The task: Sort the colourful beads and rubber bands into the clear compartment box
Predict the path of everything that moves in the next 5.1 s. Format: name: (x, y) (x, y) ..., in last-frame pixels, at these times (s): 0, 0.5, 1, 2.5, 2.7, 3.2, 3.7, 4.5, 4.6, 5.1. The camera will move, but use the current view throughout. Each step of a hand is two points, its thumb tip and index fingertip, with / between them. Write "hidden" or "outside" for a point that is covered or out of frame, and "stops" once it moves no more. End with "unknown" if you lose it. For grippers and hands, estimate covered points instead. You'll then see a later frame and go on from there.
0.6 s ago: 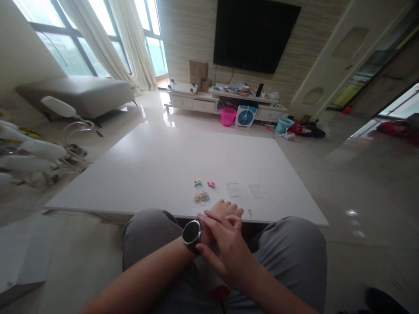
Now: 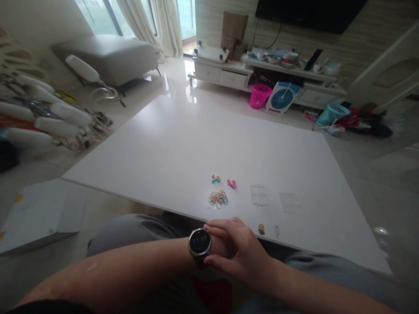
clear compartment box: (259, 194) (259, 194) (259, 194) (246, 207) stops
orange-red bead: (213, 177) (213, 177) (213, 177) (213, 177) (213, 177) (213, 177) hidden hidden hidden (206, 183)
left hand: (220, 247)/(236, 221) (216, 247)/(214, 252) (214, 247)/(210, 252) (214, 254)/(212, 260) (216, 256)/(214, 260) (221, 253)/(216, 255) (210, 184)/(215, 180) (215, 182)/(217, 184) (214, 183)/(216, 183) (206, 184)/(212, 182)
right hand: (206, 266)/(206, 227) (235, 241)/(231, 233) (237, 239)/(229, 227) (233, 236)/(229, 226) (234, 235)/(230, 225) (234, 237)/(232, 231) (237, 239)/(233, 230) (245, 245)/(242, 235) (243, 245)/(240, 236) (238, 243)/(235, 234)

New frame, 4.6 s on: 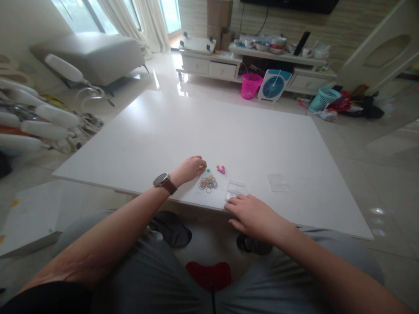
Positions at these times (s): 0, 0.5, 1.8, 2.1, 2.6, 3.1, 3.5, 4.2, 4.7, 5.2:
orange-red bead: hidden (194, 170) (196, 172) (195, 173) (208, 179) (227, 187) (224, 187) hidden hidden hidden
left hand: (203, 169)/(206, 170) (195, 171)/(201, 170) (194, 173)/(196, 175) (194, 173)/(195, 175) (210, 180)/(210, 180) (223, 187)/(227, 187) (221, 188)/(224, 187) (222, 188)/(230, 185) (218, 202)/(228, 200) (217, 202)/(228, 200)
right hand: (231, 222)/(229, 214) (226, 221)/(224, 213) (228, 222)/(226, 214) (227, 222)/(226, 215) (230, 196)/(229, 194) (228, 189)/(228, 190) (227, 188)/(226, 188) (235, 184)/(233, 185) (234, 188)/(232, 190) (238, 189)/(234, 192)

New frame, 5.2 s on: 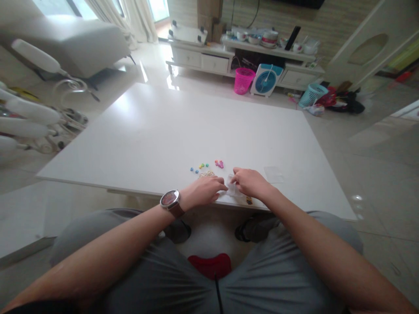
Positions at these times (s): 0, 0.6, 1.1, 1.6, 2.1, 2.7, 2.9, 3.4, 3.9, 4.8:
blue bead: (196, 172) (196, 172) (196, 172) (196, 172) (196, 172) (196, 172) (196, 172) (196, 172) (196, 172) (222, 179)
left hand: (218, 195)/(228, 193) (211, 181)/(215, 181) (189, 169)/(193, 172) (226, 183)/(226, 181) (221, 191)/(224, 189) (219, 202)/(231, 198) (220, 204)/(233, 201) (225, 207)/(238, 200) (192, 166)/(197, 165) (219, 180)/(223, 180)
right hand: (237, 182)/(233, 185) (238, 181)/(234, 181) (237, 183)/(235, 183) (223, 180)/(225, 181) (234, 179)/(234, 181) (237, 177)/(236, 181) (237, 184)/(230, 183) (236, 187)/(233, 187) (239, 189)/(230, 189) (227, 182)/(226, 181)

